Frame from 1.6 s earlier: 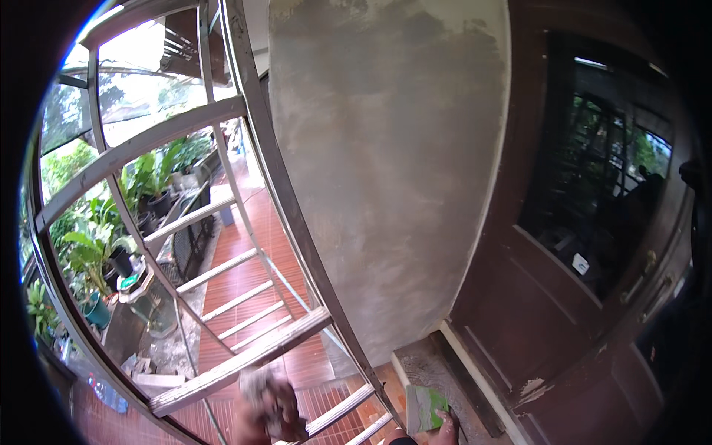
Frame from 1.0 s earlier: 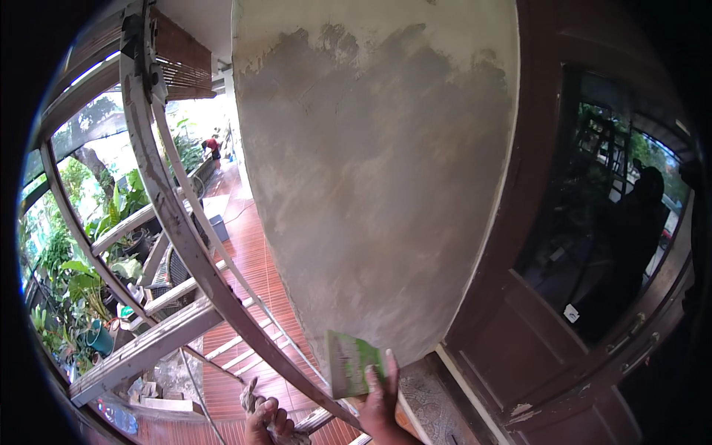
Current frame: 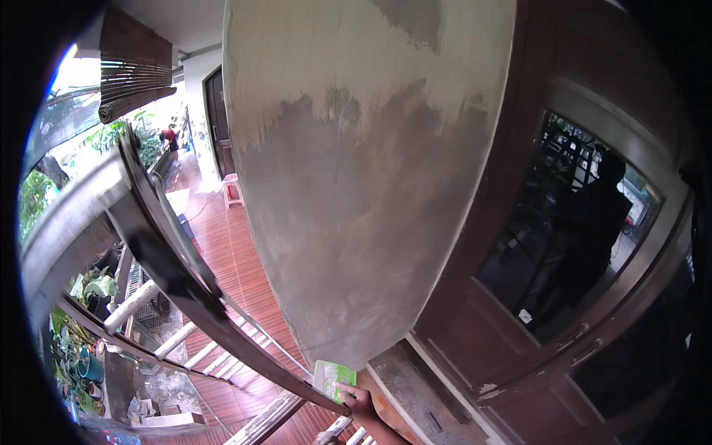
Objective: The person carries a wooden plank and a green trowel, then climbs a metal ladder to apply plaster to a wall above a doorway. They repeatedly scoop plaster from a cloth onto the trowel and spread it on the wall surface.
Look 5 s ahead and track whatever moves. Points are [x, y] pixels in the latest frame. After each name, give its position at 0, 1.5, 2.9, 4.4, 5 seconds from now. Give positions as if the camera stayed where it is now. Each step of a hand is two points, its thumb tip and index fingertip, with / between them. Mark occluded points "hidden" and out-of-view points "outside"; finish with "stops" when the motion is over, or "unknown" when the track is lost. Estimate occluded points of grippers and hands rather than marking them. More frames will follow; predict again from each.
green plastic trowel: [334, 380] [437, 359] [400, 415] [414, 412] [420, 411]
plaster-covered cloth: hidden [381, 338] [377, 412] [362, 412] [358, 412]
left hand: [335, 434]/[330, 432] [396, 350]/[396, 331] [376, 408]/[373, 398] [368, 399]/[345, 402] [355, 406]/[345, 388]
right hand: [341, 395]/[337, 385] [461, 364]/[459, 353] [430, 420]/[421, 395] [441, 422]/[438, 387] [444, 422]/[445, 389]

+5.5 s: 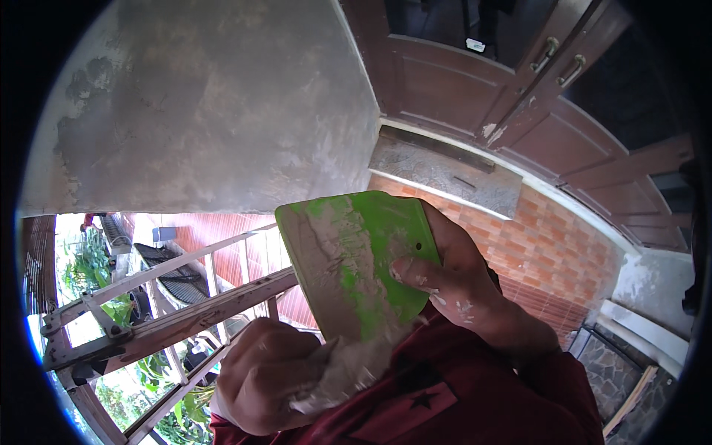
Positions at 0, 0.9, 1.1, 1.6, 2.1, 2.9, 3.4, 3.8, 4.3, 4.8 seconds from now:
green plastic trowel: [356, 260] [356, 259] [345, 263] [341, 263] [347, 259] [358, 247] [357, 240] [379, 202] [362, 169] [357, 204]
plaster-covered cloth: [339, 373] [289, 300] [286, 286] [286, 302] [325, 348] [302, 344] [302, 270] [324, 228] [310, 215] [276, 211]
left hand: [356, 378]/[317, 357] [279, 319]/[267, 284] [269, 305]/[279, 296] [277, 331]/[258, 300] [318, 363]/[301, 338] [326, 349]/[269, 317] [283, 277]/[281, 251] [302, 233]/[316, 233] [328, 224]/[320, 220] [275, 218]/[290, 240]
right hand: [397, 264]/[377, 214] [393, 259]/[370, 214] [385, 259]/[359, 217] [376, 263]/[354, 218] [381, 264]/[361, 220] [395, 252]/[375, 207] [386, 237]/[370, 196] [402, 200]/[392, 172] [387, 162]/[371, 135] [382, 196]/[370, 165]

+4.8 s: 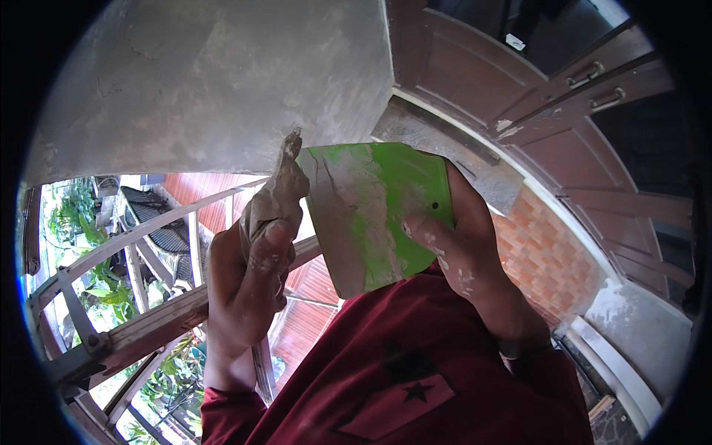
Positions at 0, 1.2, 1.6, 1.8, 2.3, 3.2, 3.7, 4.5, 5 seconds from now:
green plastic trowel: [375, 211] [398, 253] [394, 249] [394, 238] [399, 226] [410, 247] [373, 216] [389, 259] [405, 277]
plaster-covered cloth: [275, 208] [324, 268] [325, 296] [332, 313] [323, 289] [241, 224] [255, 245] [310, 267] [294, 264]
left hand: [275, 222]/[288, 242] [333, 291]/[323, 280] [342, 320]/[318, 288] [333, 337]/[314, 301] [316, 302]/[301, 275] [234, 238]/[262, 206] [242, 266]/[288, 271] [314, 275]/[306, 263] [284, 247]/[274, 233]
right hand: [408, 211]/[397, 165] [441, 275]/[429, 195] [443, 255]/[422, 195] [449, 238]/[421, 177] [460, 225]/[428, 163] [469, 236]/[419, 194] [425, 216]/[375, 161] [446, 252]/[397, 188] [457, 265]/[406, 216]

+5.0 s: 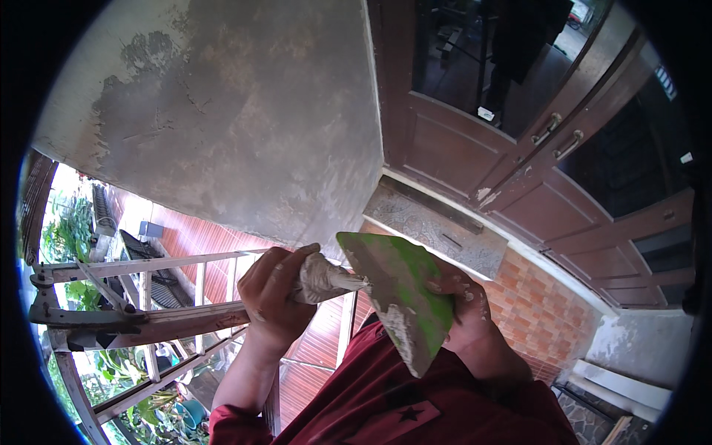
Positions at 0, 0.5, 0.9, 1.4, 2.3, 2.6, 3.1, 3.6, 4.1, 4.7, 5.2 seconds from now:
green plastic trowel: [400, 291] [415, 274] [407, 228] [358, 117] hidden [116, 24] [168, 13] outside [193, 4] [129, 68] outside
plaster-covered cloth: [320, 279] [277, 264] [252, 250] [233, 233] [258, 226] [262, 223] [263, 223] [254, 223] [254, 224] [257, 224] [231, 224]
left hand: [312, 269]/[309, 254] [252, 277]/[300, 261] [238, 250]/[270, 237] [222, 217]/[257, 226] [242, 212]/[277, 210] [249, 212]/[282, 212] [252, 212]/[283, 217] [237, 211]/[275, 211] [238, 211]/[266, 212] [240, 209]/[275, 215] [223, 216]/[264, 228]
right hand: [436, 275]/[398, 251] [452, 271]/[411, 238] [436, 224]/[401, 199] [380, 120]/[368, 105] unknown

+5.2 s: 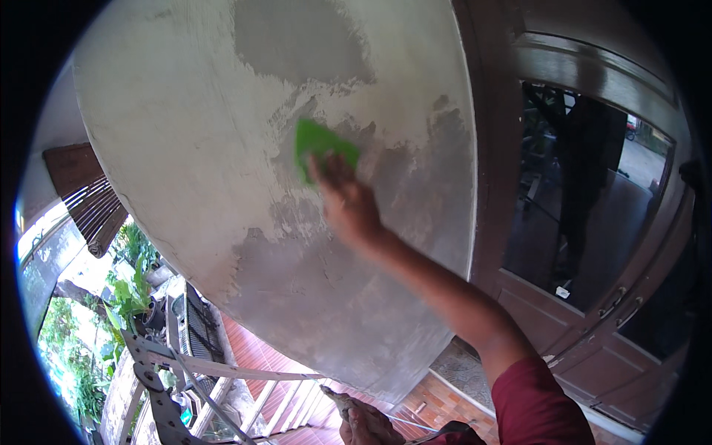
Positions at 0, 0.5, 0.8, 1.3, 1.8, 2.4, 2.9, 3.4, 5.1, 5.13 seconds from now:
green plastic trowel: [323, 150] [387, 147] [348, 163] [419, 138] [332, 213] [346, 206] [318, 263] [272, 281] [307, 265] [335, 262]
left hand: [358, 411]/[381, 418] [345, 406]/[378, 414] [347, 406]/[381, 416] [346, 403]/[376, 412] [346, 401]/[377, 414] [346, 407]/[366, 409] [353, 416]/[374, 414] [353, 416]/[375, 416] [358, 411]/[380, 421] [358, 411]/[379, 420]
right hand: [330, 184]/[317, 149] [401, 175]/[393, 139] [352, 203]/[340, 166] [414, 156]/[415, 147] [351, 243]/[344, 226] [356, 231]/[349, 211] [337, 289]/[322, 262] [292, 311]/[279, 287] [331, 292]/[313, 267] [342, 287]/[331, 263]

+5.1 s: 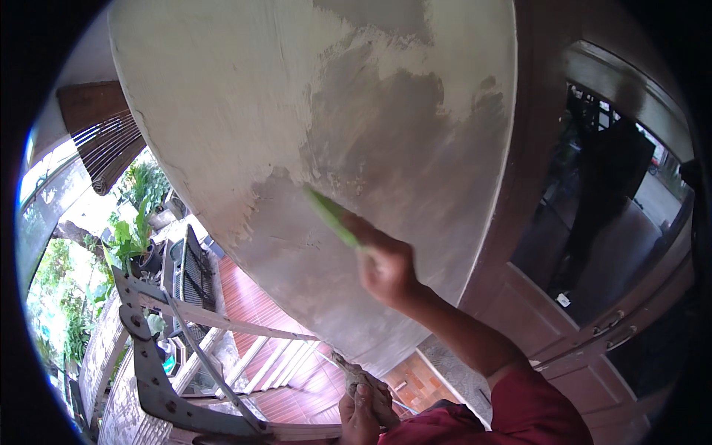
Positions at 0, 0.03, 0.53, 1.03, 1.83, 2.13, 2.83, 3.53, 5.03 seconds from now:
green plastic trowel: [332, 216] [362, 217] [397, 235] [369, 104] [310, 187] [214, 134] [281, 170] [296, 215] [293, 153]
left hand: [360, 383]/[379, 396] [359, 383]/[379, 395] [353, 381]/[374, 392] [354, 377]/[375, 389] [366, 376]/[385, 386] [360, 377]/[384, 377] [360, 375]/[386, 378] [359, 375]/[384, 385] [356, 371]/[379, 375]
right hand: [352, 249]/[339, 219] [365, 246]/[359, 217] [421, 246]/[415, 228] [370, 144]/[371, 110] [322, 221]/[308, 185] [242, 173]/[209, 144] [322, 204]/[285, 169] [319, 251]/[305, 221] [322, 170]/[309, 150]

